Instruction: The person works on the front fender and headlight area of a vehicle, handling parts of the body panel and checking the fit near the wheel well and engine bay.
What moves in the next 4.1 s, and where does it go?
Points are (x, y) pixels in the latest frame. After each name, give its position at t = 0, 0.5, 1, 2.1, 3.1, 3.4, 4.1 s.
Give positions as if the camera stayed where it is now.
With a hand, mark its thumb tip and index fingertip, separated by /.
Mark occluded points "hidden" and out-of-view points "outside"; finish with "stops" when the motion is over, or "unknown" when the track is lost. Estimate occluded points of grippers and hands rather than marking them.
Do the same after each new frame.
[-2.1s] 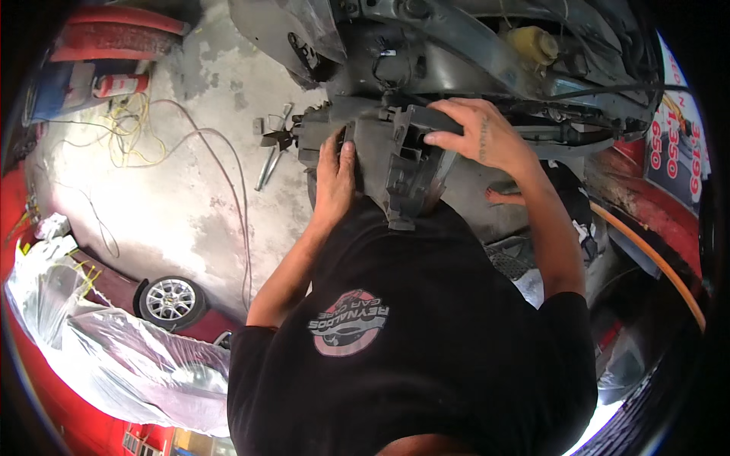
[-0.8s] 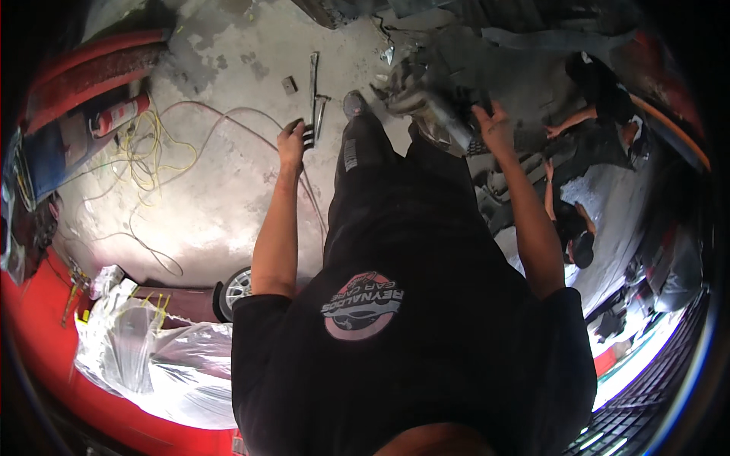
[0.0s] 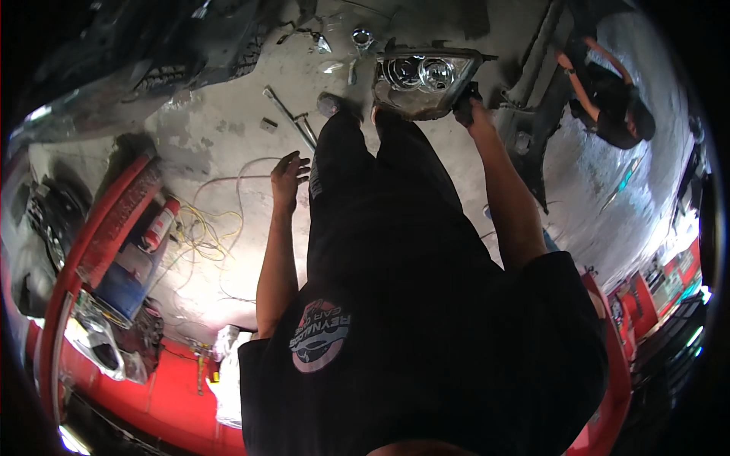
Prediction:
headlight assembly: (425, 82) (434, 120) (401, 144) (453, 134) (451, 118) (448, 110) (448, 110)
left hand: (296, 156)/(299, 150) (293, 135)/(295, 133) (306, 133)/(308, 132) (321, 176)/(313, 160) (319, 180)/(312, 159) (324, 180)/(317, 160) (304, 163)/(298, 154)
right hand: (470, 93)/(467, 94) (468, 154)/(460, 152) (439, 177)/(438, 181) (461, 146)/(467, 142) (411, 152)/(414, 148) (412, 164)/(413, 161) (416, 180)/(415, 176)

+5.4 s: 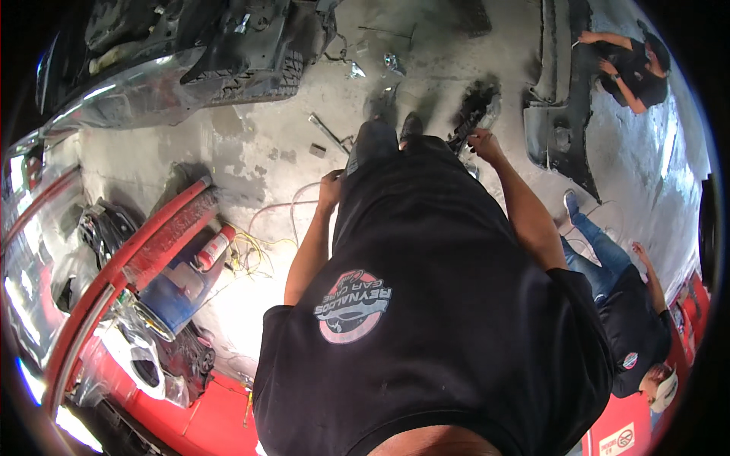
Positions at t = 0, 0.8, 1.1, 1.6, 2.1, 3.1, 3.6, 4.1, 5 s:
left hand: (345, 170)/(343, 166) (158, 76)/(134, 76) (172, 76)/(140, 79) stops
right hand: (468, 135)/(468, 133) (430, 114)/(428, 108) (435, 115)/(431, 111) (445, 136)/(446, 129) (428, 115)/(426, 111) (442, 113)/(431, 117) (405, 84)/(403, 78) (420, 83)/(416, 83) (434, 103)/(432, 99)

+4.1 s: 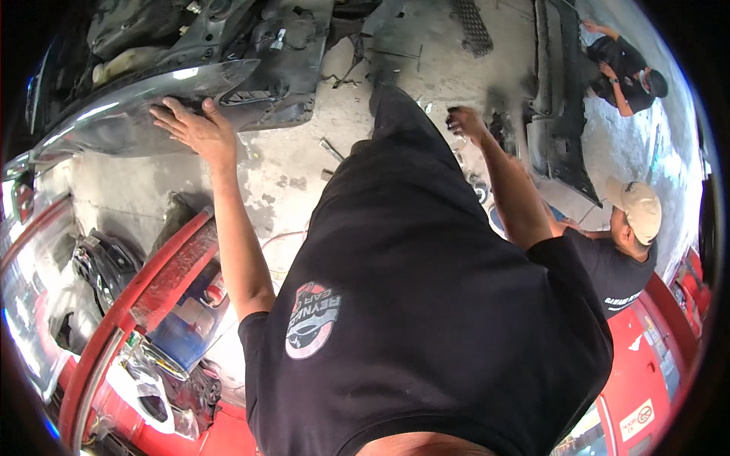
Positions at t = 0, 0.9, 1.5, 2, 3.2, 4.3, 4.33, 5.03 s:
left hand: (212, 94)/(167, 96) (216, 95)/(166, 98) (225, 92)/(164, 99) (219, 93)/(167, 97) (223, 103)/(178, 95) (277, 37)/(255, 46) (272, 35)/(253, 43) (217, 31)/(228, 26)
right hand: (450, 111)/(445, 110) (466, 130)/(461, 126) (481, 179)/(477, 171) (467, 148)/(463, 143) (479, 158)/(474, 150) (492, 110)/(485, 106) (491, 108)/(485, 104) (344, 44)/(338, 57)

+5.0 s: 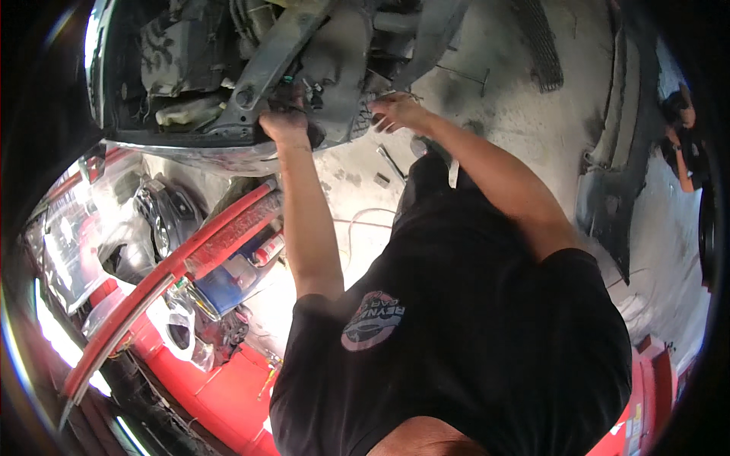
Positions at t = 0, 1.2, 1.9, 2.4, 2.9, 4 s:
left hand: (257, 91)/(268, 81) (307, 104)/(310, 98) (275, 37)/(277, 31) (273, 46)/(269, 34) (268, 38)/(268, 30) (196, 30)/(200, 24)
right hand: (373, 102)/(373, 107) (323, 63)/(317, 54) (317, 50)/(304, 43) (321, 49)/(310, 34) (310, 37)/(300, 31) (374, 116)/(371, 116)

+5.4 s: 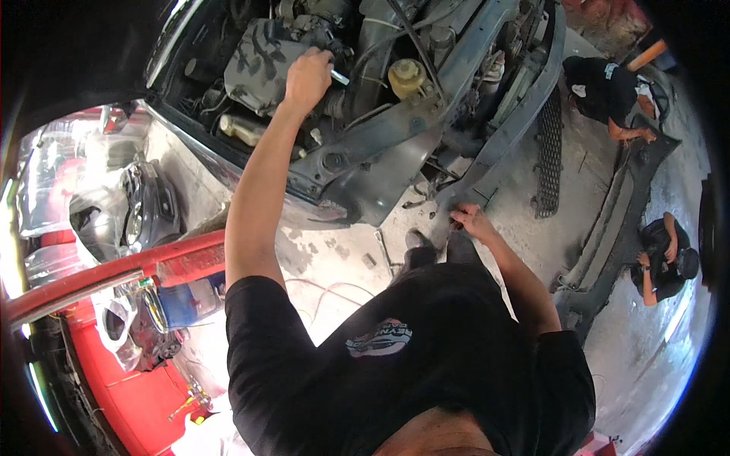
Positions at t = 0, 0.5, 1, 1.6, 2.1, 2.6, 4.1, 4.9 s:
left hand: (329, 62)/(328, 55) (252, 147)/(247, 140) (282, 196)/(269, 180) (307, 204)/(323, 193) (299, 212)/(311, 199) (297, 211)/(310, 203) (257, 148)/(260, 144) (257, 149)/(259, 145)
right hand: (455, 212)/(452, 212) (503, 242)/(501, 243) (476, 262)/(476, 260) (469, 271)/(473, 273) (471, 252)/(473, 254) (463, 229)/(466, 236) (329, 194)/(327, 184) (340, 189)/(331, 179)

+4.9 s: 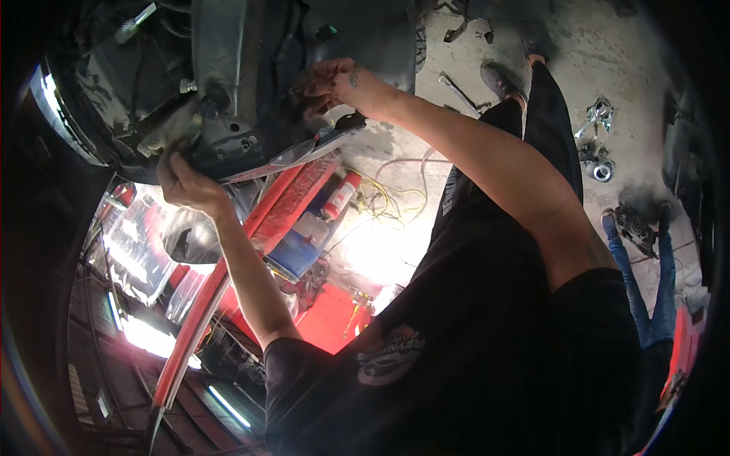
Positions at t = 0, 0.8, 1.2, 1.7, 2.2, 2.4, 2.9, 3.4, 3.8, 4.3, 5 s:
left hand: (173, 153)/(178, 140) (173, 143)/(169, 139) (171, 138)/(167, 133) (169, 139)/(168, 133) (170, 140)/(166, 136) (171, 139)/(164, 136) (174, 148)/(175, 133) (175, 149)/(175, 134) (174, 145)/(175, 131) (175, 124)/(164, 122) (177, 100)/(168, 98)
right hand: (315, 87)/(295, 85) (298, 100)/(295, 93) (297, 102)/(286, 91) (292, 108)/(285, 99) (295, 98)/(286, 95) (297, 96)/(293, 92) (313, 92)/(296, 78) (300, 82)/(294, 76) (350, 90)/(342, 81) (510, 125)/(508, 116) (545, 169)/(547, 160)

